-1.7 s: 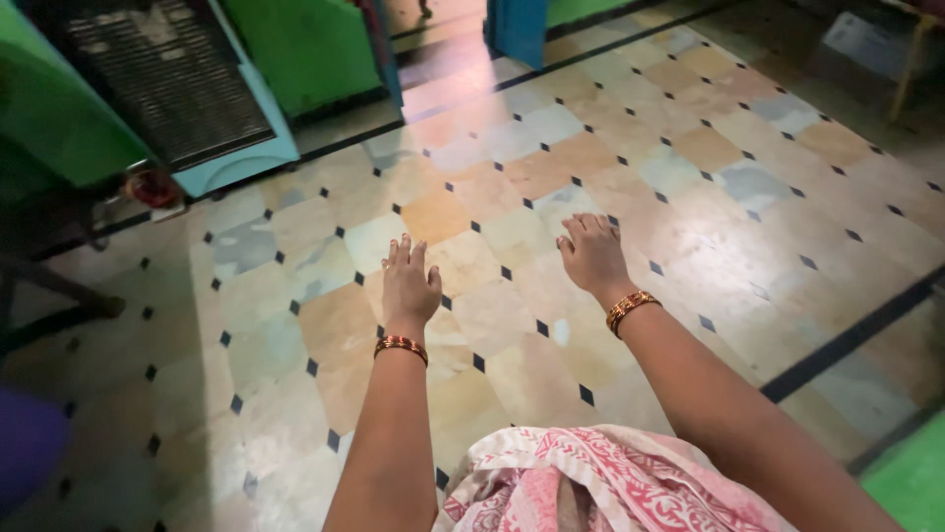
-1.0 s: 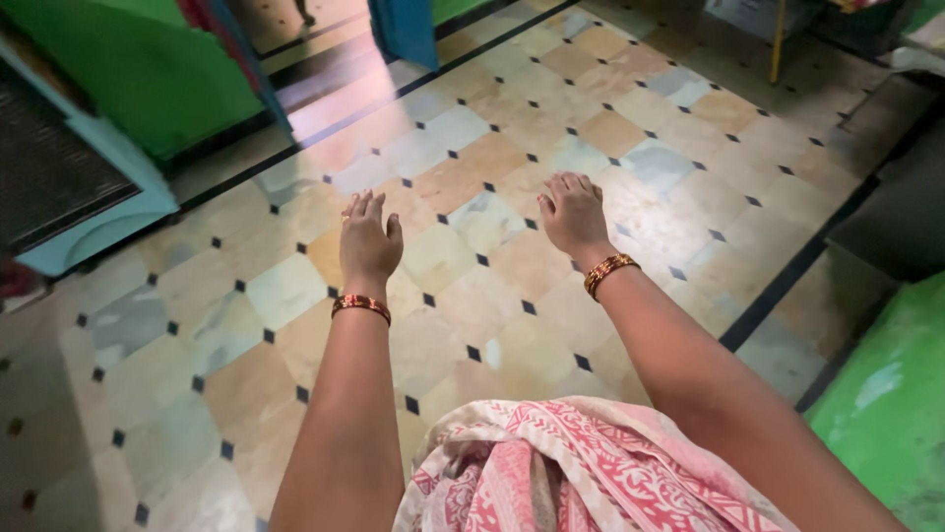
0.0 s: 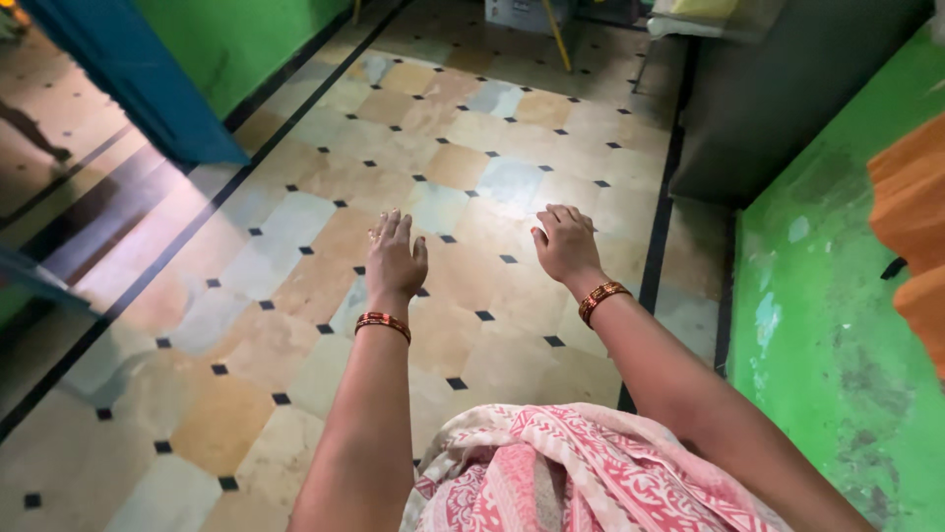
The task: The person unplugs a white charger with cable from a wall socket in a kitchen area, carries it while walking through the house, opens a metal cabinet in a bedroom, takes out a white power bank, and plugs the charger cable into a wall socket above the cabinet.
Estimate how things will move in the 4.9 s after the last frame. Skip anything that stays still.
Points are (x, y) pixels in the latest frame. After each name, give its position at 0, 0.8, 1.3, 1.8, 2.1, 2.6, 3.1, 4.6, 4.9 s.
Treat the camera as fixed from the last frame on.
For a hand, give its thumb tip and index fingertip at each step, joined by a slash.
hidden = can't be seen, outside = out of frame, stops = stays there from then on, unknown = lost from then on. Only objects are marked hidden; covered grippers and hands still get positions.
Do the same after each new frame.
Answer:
left hand: (420, 239)/(407, 215) (432, 169)/(418, 143) (462, 119)/(449, 98) (476, 99)/(463, 82) (470, 64)/(459, 48) (434, 44)/(428, 18) (423, 19)/outside outside outside
right hand: (534, 231)/(537, 218) (526, 165)/(534, 152) (551, 125)/(557, 108) (558, 109)/(565, 95) (552, 84)/(560, 72) (514, 46)/(521, 35) (502, 12)/(506, 2) outside outside

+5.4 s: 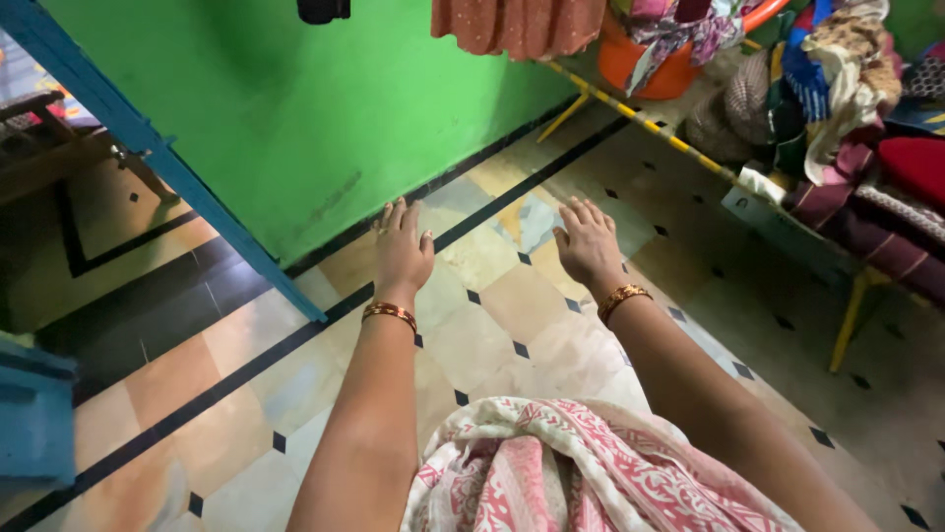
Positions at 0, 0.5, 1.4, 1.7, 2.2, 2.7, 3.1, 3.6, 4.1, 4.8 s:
left hand: (426, 234)/(415, 203) (444, 190)/(432, 164) (452, 99)/(450, 77) (486, 87)/(487, 68) (600, 47)/(603, 35) outside (766, 6)/outside (812, 27)/(837, 10) (877, 60)/(906, 44) outside
right hand: (557, 230)/(563, 206) (557, 188)/(562, 167) (552, 114)/(564, 100) (583, 100)/(596, 87) (678, 61)/(693, 48) (763, 29)/(785, 18) (818, 38)/(845, 29) (857, 66)/(889, 61) (931, 110)/outside outside

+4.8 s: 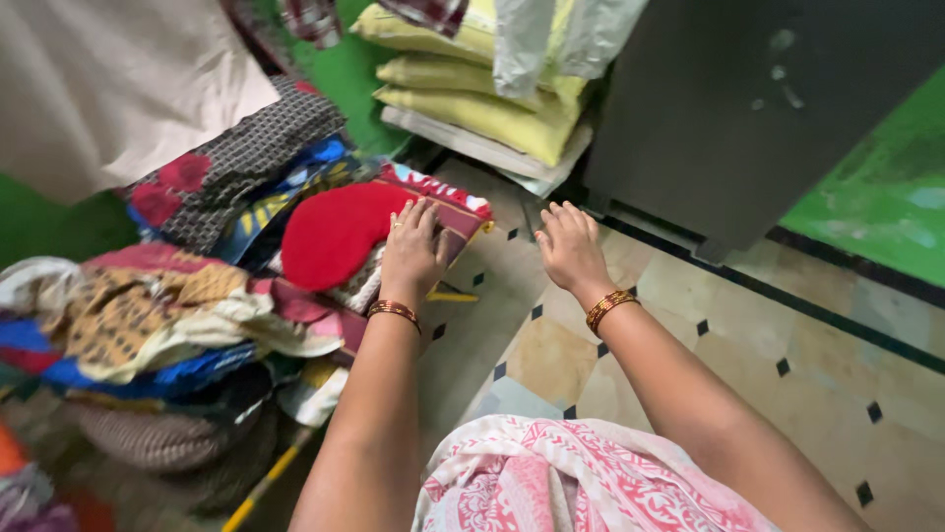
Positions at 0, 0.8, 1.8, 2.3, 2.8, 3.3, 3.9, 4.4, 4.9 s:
left hand: (444, 234)/(434, 206) (536, 142)/(536, 120) (606, 120)/(608, 102) (687, 109)/(689, 89) (718, 111)/(722, 92) (724, 59)/(731, 41) outside outside outside
right hand: (539, 236)/(545, 213) (622, 169)/(638, 152) (692, 154)/(710, 142) (769, 143)/(786, 131) (799, 147)/(817, 136) (813, 82)/(831, 73) outside outside outside

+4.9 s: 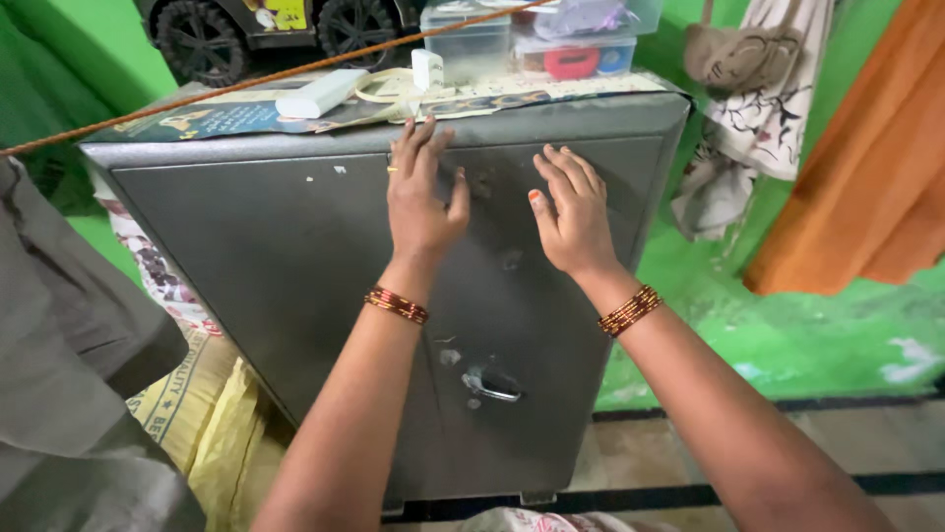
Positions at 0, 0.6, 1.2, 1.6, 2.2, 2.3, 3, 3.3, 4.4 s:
white charger with cable: (427, 69) (427, 69) (426, 72) (429, 71) (462, 47) (471, 44) (569, 43) (644, 32) outside
left hand: (454, 174)/(448, 132) (399, 138)/(389, 104) (419, 106)/(402, 74) (428, 121)/(401, 73) (424, 117)/(396, 70) (422, 116)/(399, 70) (525, 106)/(510, 60) (599, 49)/outside outside
right hand: (534, 195)/(538, 159) (478, 153)/(476, 117) (428, 64)/(435, 47) (419, 68)/(438, 52) (464, 36)/(469, 28) (479, 33)/(482, 25) (579, 28)/(580, 20) (647, 38)/(641, 17) outside

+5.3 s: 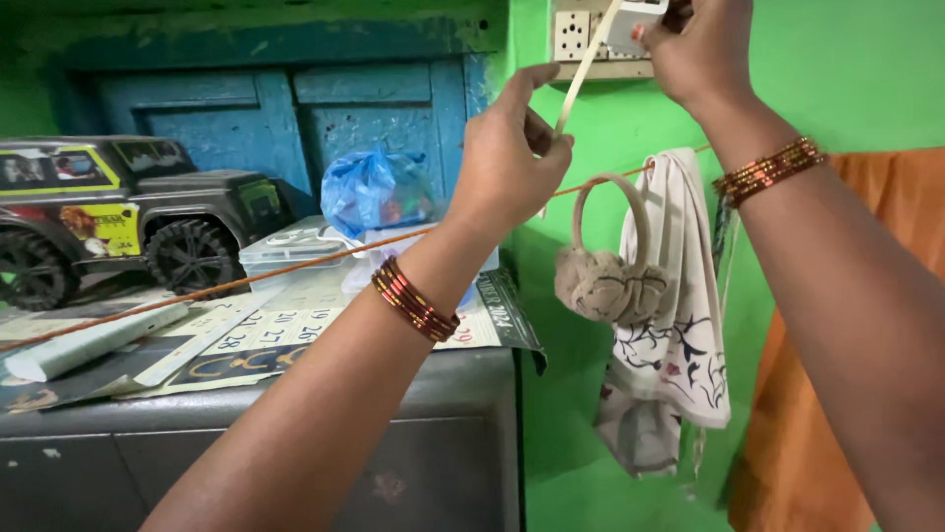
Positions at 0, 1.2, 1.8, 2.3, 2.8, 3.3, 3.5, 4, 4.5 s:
white charger with cable: (632, 27) (574, 36) (574, 45) (583, 44) (576, 36) stops
white striped power bank: (97, 340) (97, 340) (97, 340) (97, 340) (97, 340) (97, 340) (97, 340) (137, 306) (101, 304)
left hand: (565, 140)/(553, 69) (532, 115)/(540, 50) (528, 131)/(536, 71) (538, 157)/(549, 103) (452, 199)/(457, 158) (193, 359)/(196, 309) (145, 334)/(117, 293) (153, 342)/(107, 330) (119, 342)/(58, 332)
right hand: (643, 29)/(658, 16) (589, 37)/(594, 17) (592, 52)/(592, 31) (614, 69)/(615, 56) (481, 161)/(472, 160) (219, 343)/(196, 337) (174, 370)/(157, 367) (178, 389)/(165, 381) (173, 374)/(171, 349)

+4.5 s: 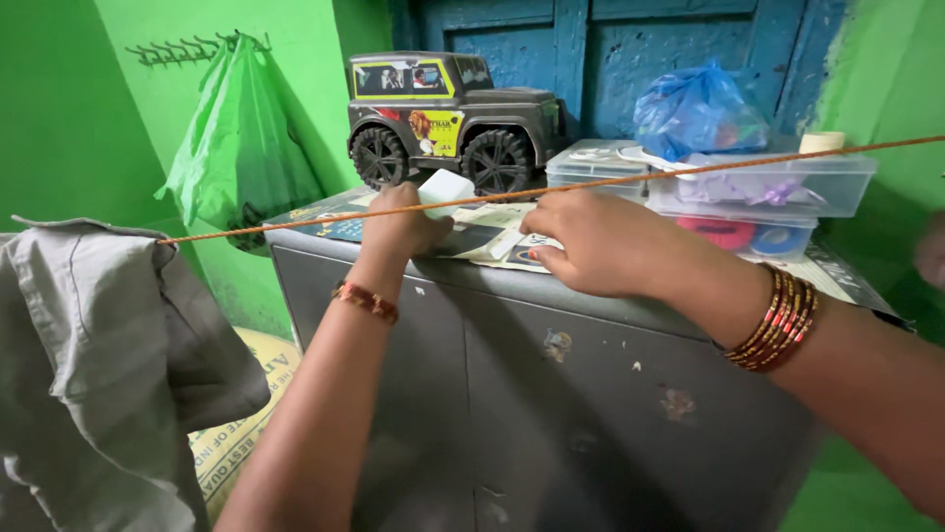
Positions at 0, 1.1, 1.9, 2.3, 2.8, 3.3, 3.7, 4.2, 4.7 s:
white striped power bank: (443, 192) (805, 64) outside outside outside outside outside (899, 5) (894, 12)
left hand: (451, 225)/(413, 208) (837, 122)/(743, 63) outside outside outside outside outside outside/(858, 6) (943, 25)/(876, 6)
right hand: (537, 255)/(530, 235) (896, 17)/(873, 12) outside outside outside outside outside outside outside

